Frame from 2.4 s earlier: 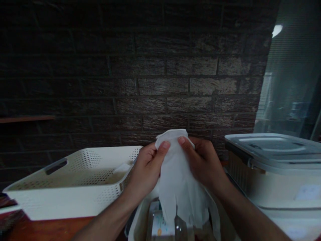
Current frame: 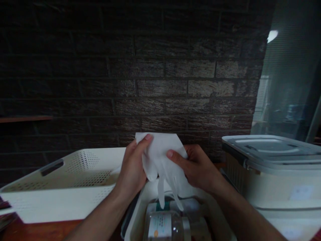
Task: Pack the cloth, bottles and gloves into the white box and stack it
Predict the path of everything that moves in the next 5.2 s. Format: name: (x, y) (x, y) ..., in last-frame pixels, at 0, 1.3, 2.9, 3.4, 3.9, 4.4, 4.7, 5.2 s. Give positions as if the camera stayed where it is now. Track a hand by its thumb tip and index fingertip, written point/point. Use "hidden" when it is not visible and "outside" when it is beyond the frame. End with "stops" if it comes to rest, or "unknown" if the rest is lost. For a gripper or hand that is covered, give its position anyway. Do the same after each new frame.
white disposable glove: (163, 155) (155, 148) (155, 159) (145, 165) (160, 177) (171, 174) stops
left hand: (154, 135)/(157, 138) (147, 132)/(146, 137) (145, 135)/(147, 132) (129, 127)/(135, 124) (171, 151)/(171, 147) (167, 148)/(165, 157) (164, 147)/(160, 157) (170, 148)/(170, 141)
right hand: (168, 152)/(168, 165) (159, 187)/(158, 177) (160, 192)/(174, 203) (162, 201)/(183, 213) (166, 160)/(160, 159) (178, 142)/(176, 155) (184, 137)/(184, 153) (181, 140)/(179, 155)

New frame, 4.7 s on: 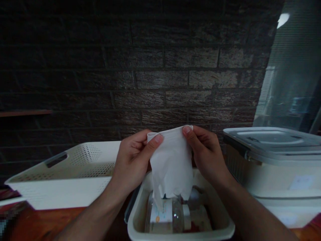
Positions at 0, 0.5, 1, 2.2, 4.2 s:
white disposable glove: (172, 164) (172, 164) (178, 155) (175, 170) (178, 197)
left hand: (163, 139)/(159, 149) (170, 139)/(170, 133) (190, 118)/(179, 124) (149, 161)/(151, 157) unknown
right hand: (184, 128)/(184, 145) (180, 131)/(179, 146) (181, 137)/(176, 140) unknown

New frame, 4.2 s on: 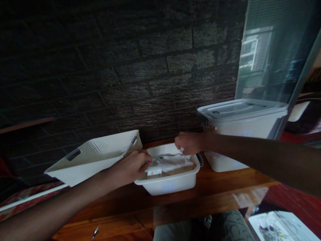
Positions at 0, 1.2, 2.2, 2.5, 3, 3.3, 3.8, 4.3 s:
white disposable glove: hidden hidden hidden hidden (125, 153) (125, 153) (123, 157) (97, 117)
right hand: (187, 152)/(180, 152) (188, 168)/(184, 165) (146, 147)/(147, 150) (142, 139)/(142, 138) (131, 125)/(132, 127) (112, 141)/(114, 140) (120, 162)/(122, 159) (107, 119)/(112, 121)

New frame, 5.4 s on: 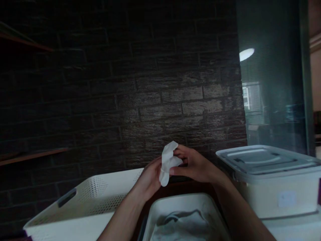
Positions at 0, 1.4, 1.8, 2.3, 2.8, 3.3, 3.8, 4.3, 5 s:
white disposable glove: (169, 162) (180, 200) (181, 199) (181, 201) (170, 169) (154, 161) (151, 183) (174, 179) (162, 176)
left hand: (168, 159)/(170, 158) (166, 168)/(167, 170) (156, 162)/(163, 169) (168, 163)/(171, 164) (155, 148)/(157, 150) (134, 144)/(136, 147) (151, 149)/(152, 155) (169, 159)/(170, 167) (142, 148)/(147, 150)
right hand: (171, 172)/(168, 158) (175, 165)/(177, 174) (176, 159)/(175, 175) (168, 188)/(167, 173) (170, 168)/(169, 177) (167, 188)/(169, 197) (171, 203)/(171, 180) (183, 150)/(184, 157) (169, 168)/(174, 178)

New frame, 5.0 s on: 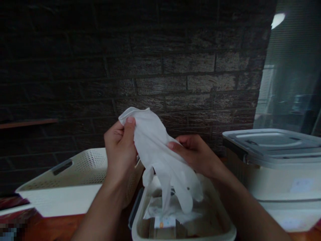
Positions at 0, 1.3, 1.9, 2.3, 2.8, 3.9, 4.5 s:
white disposable glove: (160, 153) (142, 140) (147, 156) (144, 144) (152, 152) (148, 154) (165, 169)
left hand: (134, 118)/(141, 122) (112, 113)/(117, 126) unknown
right hand: (168, 145)/(173, 156) (165, 149)/(165, 153) (165, 196)/(165, 186) (168, 181)/(166, 183) (169, 182)/(169, 146) (156, 202)/(167, 181) (168, 152)/(168, 147)

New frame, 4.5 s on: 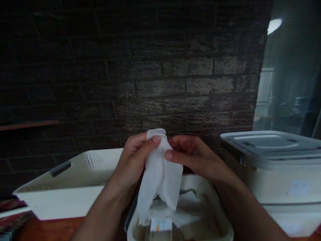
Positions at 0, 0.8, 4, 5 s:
white disposable glove: (161, 171) (169, 170) (178, 203) (174, 209)
left hand: (161, 138)/(160, 145) (169, 145)/(166, 135) (159, 188)/(158, 189) (161, 192)/(160, 196)
right hand: (164, 154)/(165, 149) (176, 136)/(175, 144) (184, 198)/(184, 187) (183, 211)/(180, 211)

